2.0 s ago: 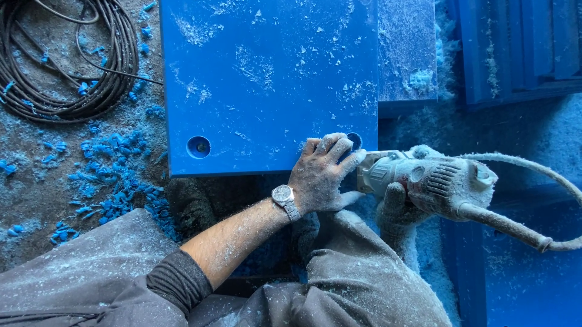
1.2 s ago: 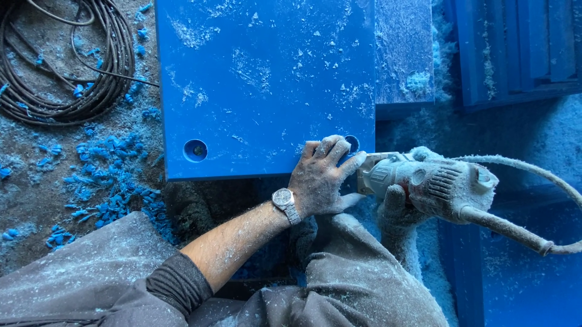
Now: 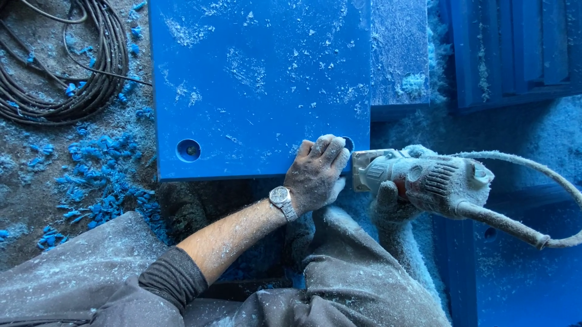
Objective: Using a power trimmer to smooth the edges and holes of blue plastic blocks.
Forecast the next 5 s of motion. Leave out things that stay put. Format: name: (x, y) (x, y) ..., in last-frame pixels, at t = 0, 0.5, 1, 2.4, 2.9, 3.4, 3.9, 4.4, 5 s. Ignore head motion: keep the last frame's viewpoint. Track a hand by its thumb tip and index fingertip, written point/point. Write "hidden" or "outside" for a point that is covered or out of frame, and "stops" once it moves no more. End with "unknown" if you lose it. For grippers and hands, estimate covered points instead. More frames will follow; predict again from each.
grey corded power trimmer: (424, 180) (423, 174) (424, 172) (425, 157) (425, 151) (426, 145) (428, 135) (429, 126) (431, 116)
left hand: (341, 183)/(344, 152) (344, 183)/(343, 151) (349, 184)/(341, 152) (351, 185)/(342, 151) (354, 184)/(343, 152) stops
right hand: (384, 183)/(426, 160) (383, 180)/(431, 162) (384, 175)/(430, 158) (385, 160)/(434, 146) (385, 154)/(427, 137) (387, 146)/(430, 129) (389, 137)/(433, 124) (392, 130)/(430, 116) (393, 121)/(437, 111)

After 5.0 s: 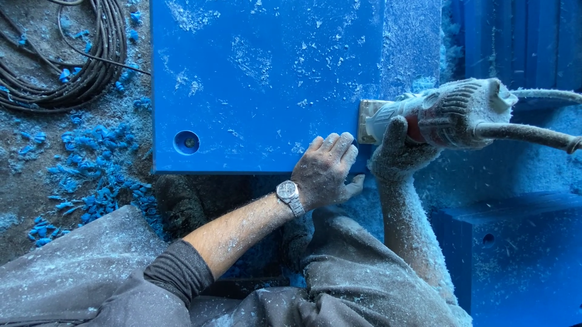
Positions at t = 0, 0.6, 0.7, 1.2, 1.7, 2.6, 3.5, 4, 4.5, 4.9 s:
grey corded power trimmer: (436, 116) (438, 107) (439, 105) (440, 96) (427, 156) (432, 96) (435, 90) (438, 84) (440, 78) (441, 72)
blue plastic block with corner holes: (266, 74) (266, 75) (266, 75) (266, 73) (254, 76) (260, 72) stops
left hand: (361, 180)/(350, 148) (362, 180)/(351, 147) (362, 179)/(352, 147) (362, 179)/(352, 146) (347, 157)/(341, 142) (362, 173)/(348, 154) (370, 170)/(352, 153) stops
right hand: (398, 121)/(442, 112) (400, 111)/(445, 102) (401, 110)/(445, 102) (403, 101)/(447, 91) (389, 144)/(437, 129) (395, 100)/(434, 90) (397, 92)/(439, 82) (400, 91)/(450, 85) (402, 84)/(449, 77) (403, 78)/(450, 72)

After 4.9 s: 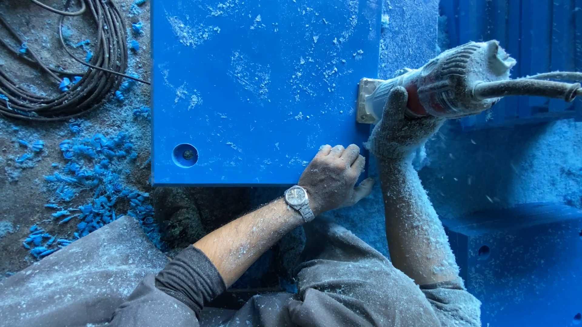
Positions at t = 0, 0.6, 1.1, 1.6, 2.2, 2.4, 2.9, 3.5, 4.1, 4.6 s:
grey corded power trimmer: (436, 85) (438, 77) (439, 69) (442, 61) (441, 50) (440, 48) (443, 97) (439, 87) (432, 125) (434, 129)
blue plastic block with corner holes: (265, 84) (266, 84) (266, 83) (267, 83) (267, 82) (267, 83) (266, 86) (265, 80) (273, 93) (265, 97)
left hand: (371, 183)/(355, 164) (372, 184)/(355, 164) (372, 184)/(355, 166) (373, 184)/(356, 164) (373, 183)/(355, 167) (373, 183)/(354, 169) (368, 199)/(355, 173) (360, 219)/(346, 193) (340, 78)/(332, 57) outside
right hand: (399, 91)/(445, 85) (401, 83)/(451, 79) (402, 76)/(454, 71) (403, 69)/(451, 61) (404, 61)/(448, 51) (406, 58)/(445, 48) (407, 90)/(461, 76) (404, 92)/(451, 81) (400, 124)/(442, 103) (398, 131)/(439, 117)

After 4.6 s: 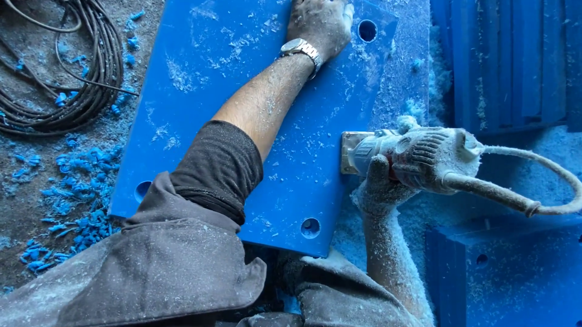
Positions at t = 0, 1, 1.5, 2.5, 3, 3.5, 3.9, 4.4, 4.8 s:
grey corded power trimmer: (414, 158) (418, 148) (418, 144) (426, 135) (430, 129) (432, 124) (432, 118) (434, 111) (435, 107)
left hand: (349, 9)/(343, 7) (347, 11)/(339, 17) (346, 13)/(340, 18) (350, 17)/(343, 24) (349, 14)/(342, 23) (349, 14)/(343, 21) stops
right hand: (378, 159)/(420, 146) (383, 149)/(431, 139) (385, 145)/(431, 131) (391, 136)/(433, 121) (394, 130)/(435, 113) (398, 124)/(442, 114) (397, 117)/(436, 102) (399, 112)/(442, 96) (401, 108)/(444, 94)

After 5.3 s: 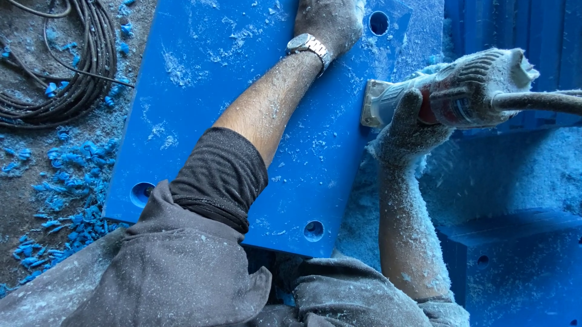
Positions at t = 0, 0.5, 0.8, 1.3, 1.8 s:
grey corded power trimmer: (448, 93) (454, 87) (456, 82) (461, 74) (465, 67)
left hand: (357, 2)/(350, 11) (363, 0)/(357, 7) stops
right hand: (414, 95)/(458, 85) (421, 87)/(465, 80) (422, 86)/(470, 76) (426, 78)/(477, 73) (428, 71)/(483, 67)

